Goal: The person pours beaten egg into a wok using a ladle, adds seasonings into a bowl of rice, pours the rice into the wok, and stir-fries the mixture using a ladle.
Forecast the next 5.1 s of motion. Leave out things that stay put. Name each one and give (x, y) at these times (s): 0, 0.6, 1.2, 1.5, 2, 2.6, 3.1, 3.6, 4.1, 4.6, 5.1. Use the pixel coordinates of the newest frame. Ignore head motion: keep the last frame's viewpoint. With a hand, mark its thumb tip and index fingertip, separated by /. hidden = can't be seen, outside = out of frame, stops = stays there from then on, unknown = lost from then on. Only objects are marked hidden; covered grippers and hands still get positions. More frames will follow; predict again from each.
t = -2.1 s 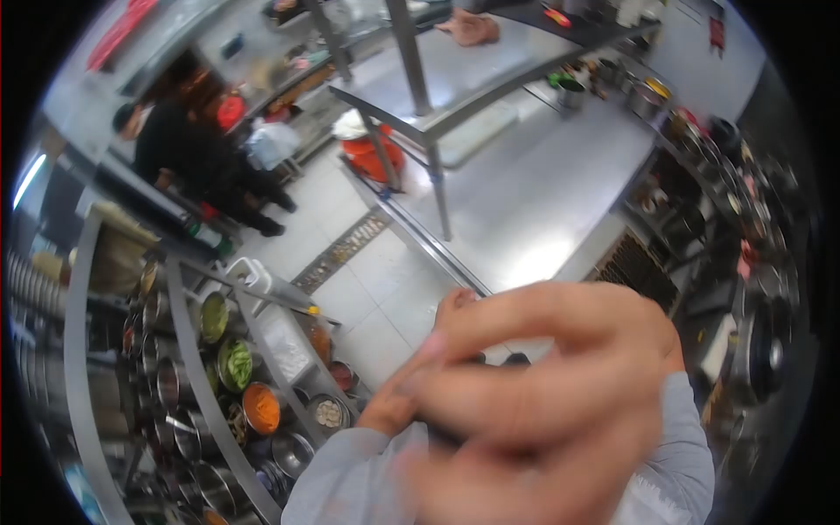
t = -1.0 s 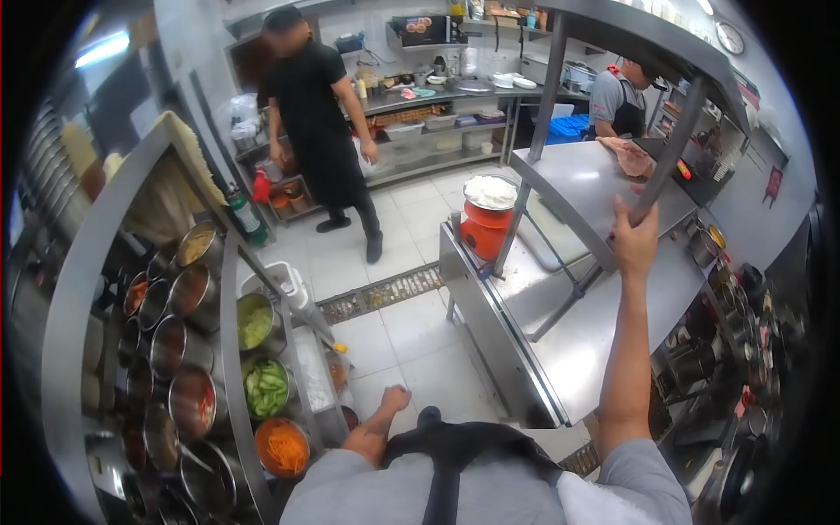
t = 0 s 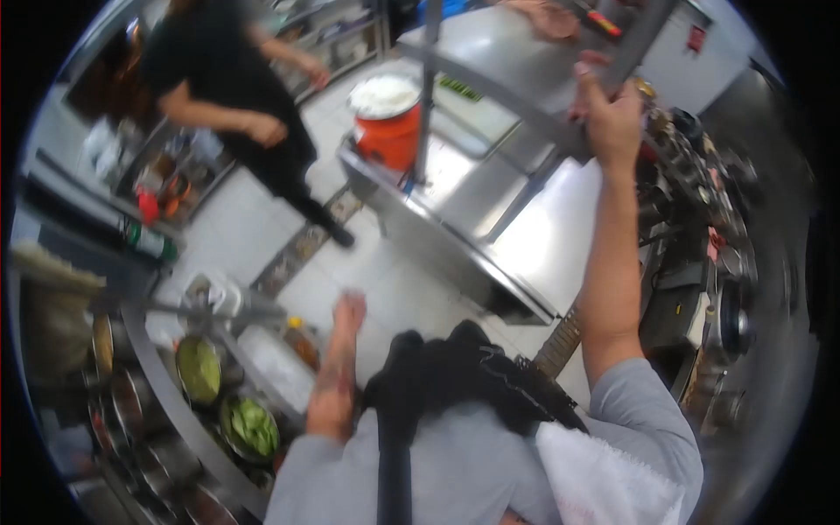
left hand: (352, 293)/(354, 293) (190, 204)/(232, 157) (174, 205)/(215, 162) (350, 196)/(340, 195) (366, 388)/(359, 390) (389, 342)/(381, 337) (473, 421)/(466, 420) (469, 424)/(464, 425) (437, 421)/(434, 424) (462, 412)/(462, 418) (472, 416)/(469, 421)
right hand: (581, 66)/(585, 64) (572, 66)/(572, 59) (572, 67)/(572, 61) (610, 87)/(589, 83) (542, 201)/(543, 189) (548, 169)/(551, 146) (518, 163)/(508, 147) (536, 156)/(522, 149) (520, 152)/(506, 143) (532, 149)/(519, 147) (530, 148)/(519, 148)

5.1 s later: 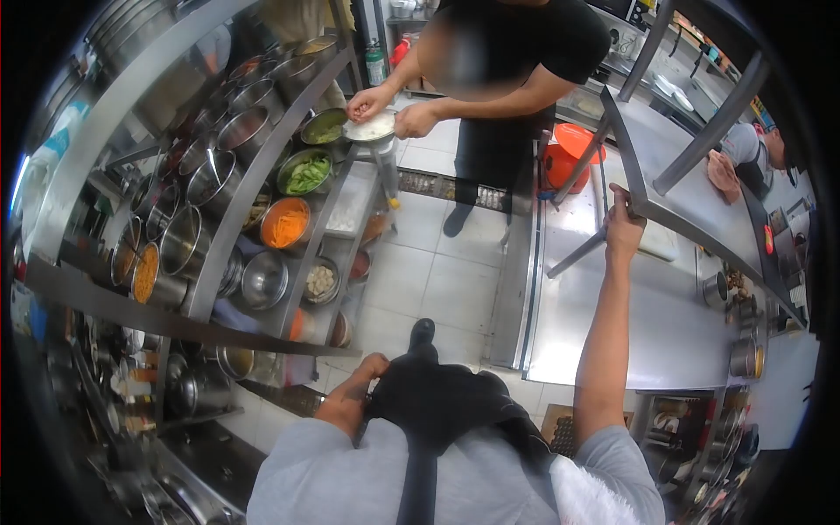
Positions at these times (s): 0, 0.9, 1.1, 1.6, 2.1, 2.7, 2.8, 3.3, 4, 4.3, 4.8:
steel rice bowl: (370, 127) (370, 127) (370, 127) (370, 127) (370, 127) (651, 276) (650, 275) (655, 277) (655, 281) (686, 325) (724, 355)
left hand: (392, 363)/(386, 365) (502, 258)/(500, 264) (566, 205)/(568, 211) outside (515, 66)/(541, 47) (632, 269)/(631, 273) (633, 258)/(634, 262) (640, 271)/(642, 272) (660, 268)/(658, 264) (692, 316)/(688, 314) (725, 353)/(723, 353)
right hand: (618, 191)/(612, 188) (593, 320)/(598, 301) (600, 311)/(604, 297) (613, 203)/(619, 208) (592, 293)/(614, 313) (480, 428)/(489, 442) (474, 452)/(483, 464) outside (624, 484)/(625, 484) (667, 457)/(667, 456) (748, 414)/(748, 414)

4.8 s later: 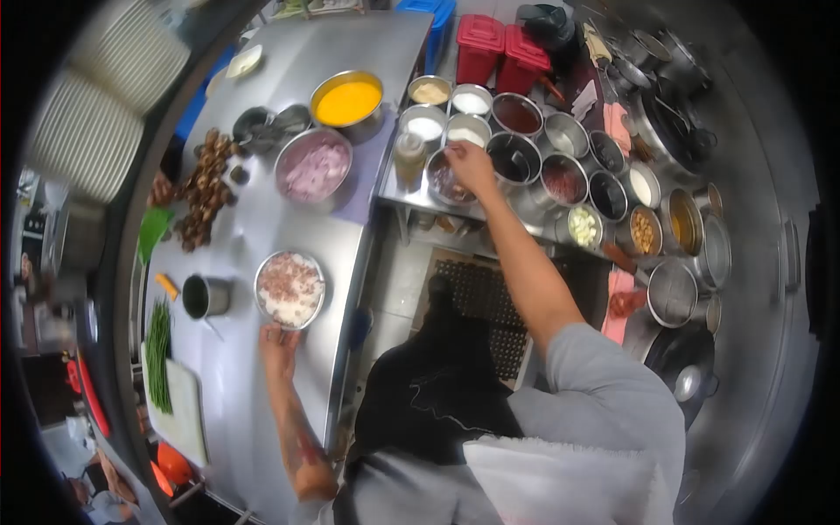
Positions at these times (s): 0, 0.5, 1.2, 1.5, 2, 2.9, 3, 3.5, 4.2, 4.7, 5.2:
steel rice bowl: (290, 290) (290, 257) stops
small metal spoon: hidden (410, 115) (437, 110) (442, 86) (299, 181) (434, 88) (437, 85) (334, 133) (483, 85) (483, 92) (344, 133)
left hand: (275, 326)/(277, 324) (266, 309)/(270, 306) (293, 346)/(293, 348) (291, 337)/(291, 340) (292, 329)/(292, 334) (298, 314)/(293, 324) (298, 315)/(292, 324) (293, 328)/(292, 332) (295, 326)/(295, 331) (298, 320)/(297, 328) (293, 332)/(293, 334)
right hand: (446, 155)/(449, 148) (412, 105)/(413, 102) (457, 98)/(452, 104) (473, 76)/(466, 79) (322, 138)/(319, 145) (457, 81)/(451, 85) (462, 78)/(454, 81) (372, 98)/(361, 106) (500, 69)/(495, 72) (509, 90)/(502, 91) (384, 98)/(375, 108)

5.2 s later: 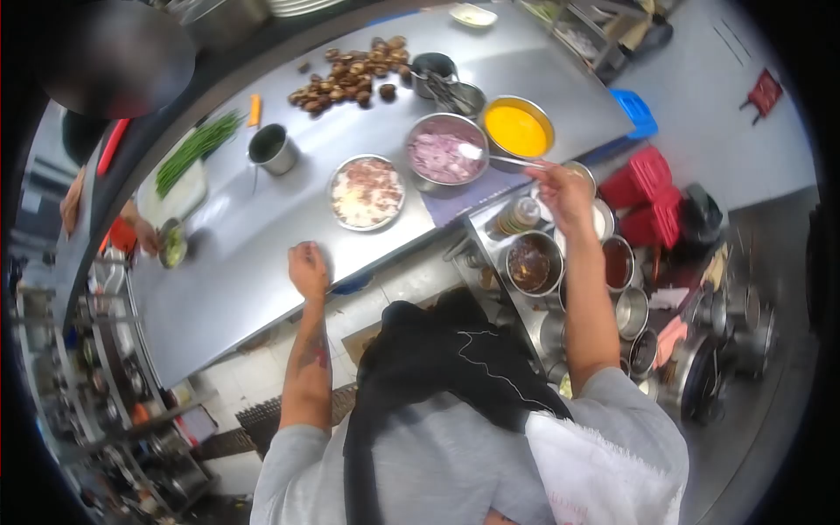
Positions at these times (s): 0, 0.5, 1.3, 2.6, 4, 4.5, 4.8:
steel rice bowl: (366, 193) (366, 193) (366, 193) (263, 299) (171, 432) (197, 502) outside
small metal spoon: (497, 157) (589, 117) hidden hidden hidden hidden hidden
left hand: (314, 245)/(312, 246) (311, 248)/(312, 249) (312, 233)/(314, 234) (251, 332)/(252, 332) (172, 448)/(174, 445) (203, 518)/(203, 517) outside
right hand: (549, 166)/(536, 165) (631, 144)/(621, 141) (504, 236)/(508, 233) (264, 263)/(269, 261) (150, 414)/(152, 411) (178, 493)/(180, 492) outside

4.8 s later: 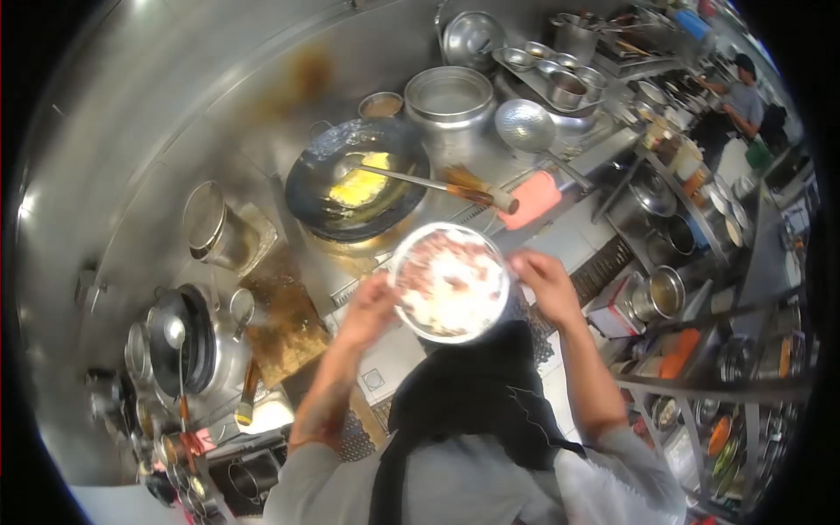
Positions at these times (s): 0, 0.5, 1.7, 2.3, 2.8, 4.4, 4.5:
steel rice bowl: (449, 282) (323, 148) outside hidden hidden hidden hidden
long ladle with wooden handle: (417, 181) (422, 148) (418, 154) (529, 197) (522, 195) stops
seasoning bottle: hidden hidden hidden hidden (674, 120) (460, 67) (475, 71)
left hand: (398, 288)/(401, 283) (300, 157)/(301, 160) outside (400, 394)/(391, 388) (457, 282)/(461, 281) (538, 396)/(538, 392) (544, 386)/(543, 384)
right hand: (509, 266)/(507, 261) (468, 178)/(463, 169) (457, 182)/(451, 171) (556, 229)/(551, 213) (617, 167)/(617, 162) (439, 92)/(429, 86) (447, 89)/(437, 75)

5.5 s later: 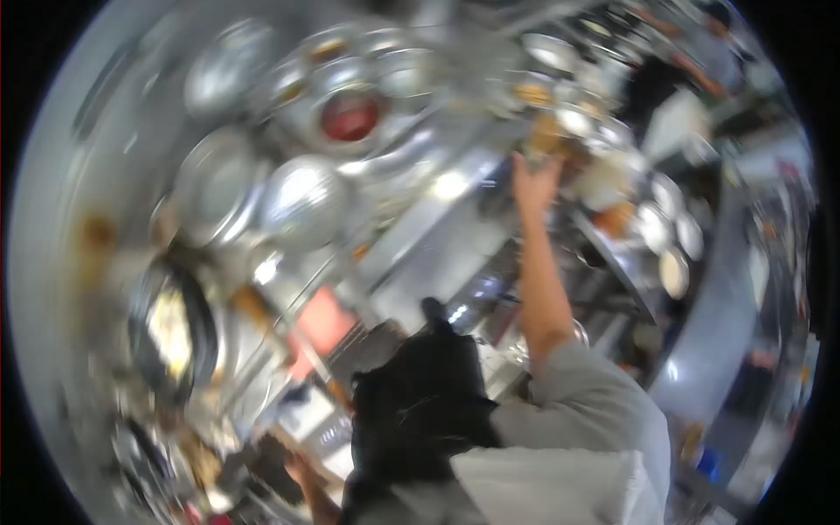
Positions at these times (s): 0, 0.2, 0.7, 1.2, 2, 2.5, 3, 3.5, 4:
long ladle with wooden handle: (304, 341) (304, 341) (246, 369) (159, 366) (176, 413) (178, 448) (135, 434) (162, 387) (170, 376)
black wok: (171, 329) (171, 329) (171, 329) (167, 343) (167, 358) (160, 402) (155, 392) (144, 423) (147, 397)
seasoning bottle: (543, 139) (505, 191) (338, 406) (338, 406) (338, 406) hidden hidden hidden hidden
folded beige cloth: (226, 433) (226, 433) (218, 430) (198, 424) (205, 411) (183, 429) (185, 407) (206, 451) (190, 402)
left hand: (295, 448)/(300, 449) (235, 450)/(243, 454) (222, 433)/(225, 437) (182, 424)/(187, 415) (195, 413)/(199, 407) (175, 435)/(178, 431) (178, 408)/(183, 405) (194, 451)/(200, 442) (173, 401)/(181, 394)
right hand: (517, 159)/(553, 155) (375, 348)/(375, 342) (281, 433)/(286, 431) (182, 418)/(173, 399) (199, 460)/(183, 443) (180, 514)/(166, 492) (168, 511)/(155, 486) (178, 440)/(171, 417) (196, 417)/(180, 399)

